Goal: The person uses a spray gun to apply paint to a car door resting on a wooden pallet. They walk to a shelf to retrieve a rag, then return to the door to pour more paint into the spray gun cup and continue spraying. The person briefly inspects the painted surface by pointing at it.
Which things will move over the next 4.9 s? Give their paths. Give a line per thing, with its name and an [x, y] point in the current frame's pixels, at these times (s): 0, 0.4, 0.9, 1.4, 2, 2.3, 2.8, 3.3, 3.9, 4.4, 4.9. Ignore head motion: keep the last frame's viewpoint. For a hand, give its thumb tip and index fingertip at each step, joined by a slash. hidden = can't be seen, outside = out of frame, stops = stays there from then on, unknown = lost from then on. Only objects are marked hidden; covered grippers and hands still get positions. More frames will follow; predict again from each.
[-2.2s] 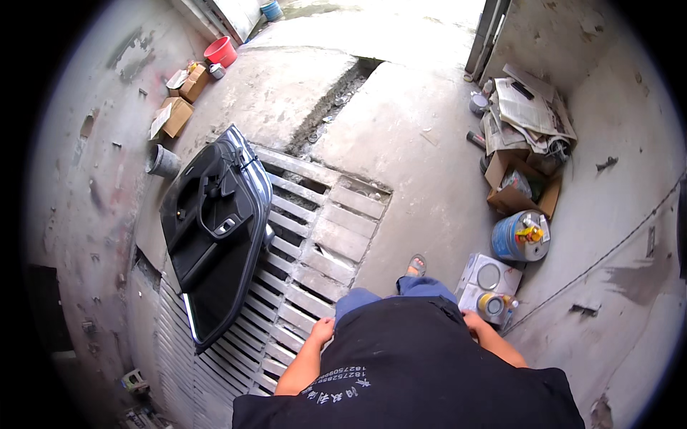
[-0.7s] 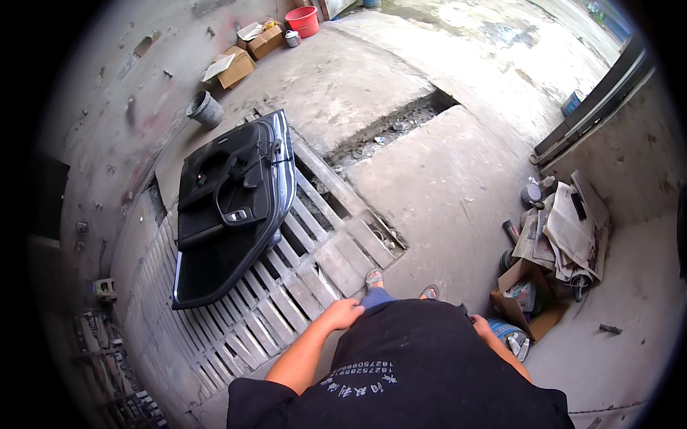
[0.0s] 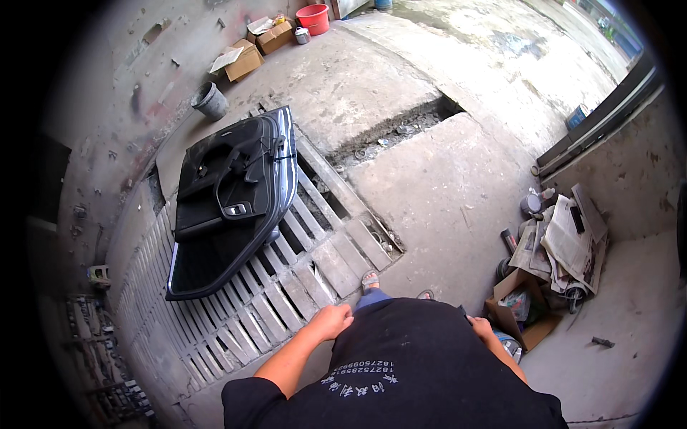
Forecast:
left hand: [352, 320]/[347, 317] [326, 313]/[323, 311] [314, 303]/[315, 305] [350, 238]/[349, 241] [352, 215]/[352, 218] [331, 126]/[332, 130] [382, 160]/[383, 164] [368, 144]/[368, 148] [366, 141]/[369, 144] [371, 143]/[373, 146] [371, 144]/[371, 147]
right hand: [468, 319]/[468, 325] [462, 312]/[460, 311] [466, 289]/[465, 286] [488, 205]/[485, 203] [469, 149]/[472, 151] [459, 120]/[460, 125] [453, 86]/[455, 88] [428, 75]/[435, 78] [436, 75]/[438, 78] stops

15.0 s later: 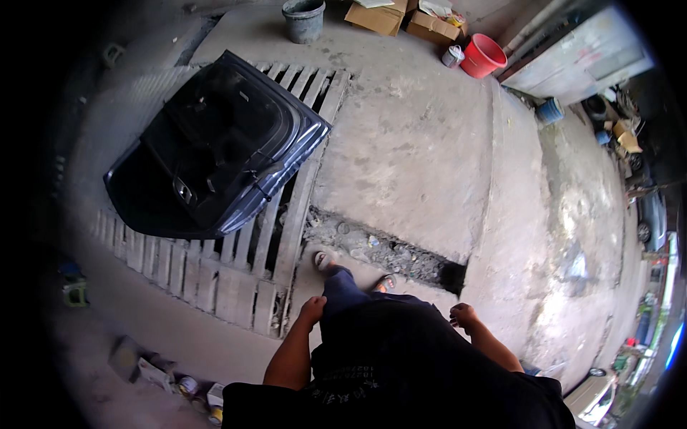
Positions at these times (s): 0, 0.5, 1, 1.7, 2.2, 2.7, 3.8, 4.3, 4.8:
left hand: [324, 298]/[322, 298] [346, 288]/[336, 287] [352, 274]/[333, 283] [366, 280]/[357, 283] stops
right hand: [450, 311]/[449, 312] [425, 235]/[428, 232] [381, 197]/[382, 194] [336, 157]/[332, 143] [336, 151]/[329, 138] [337, 150]/[329, 137] [329, 151]/[320, 139] [326, 155]/[315, 144] [326, 156]/[314, 145]

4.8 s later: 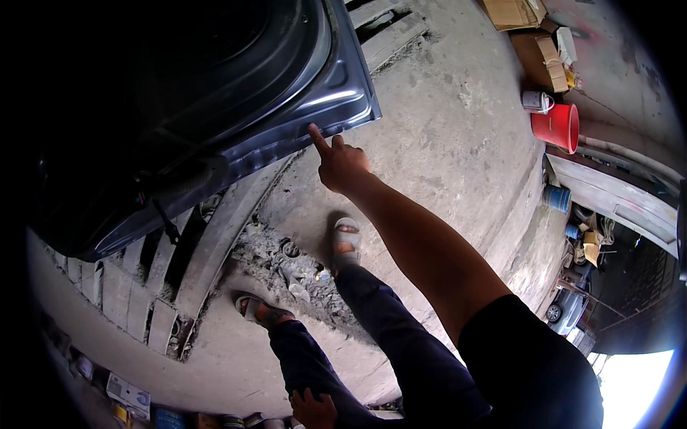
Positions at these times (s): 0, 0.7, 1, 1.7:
right hand: [333, 167]/[318, 127] [313, 172]/[296, 131] [313, 173]/[295, 133] [318, 171]/[307, 134]

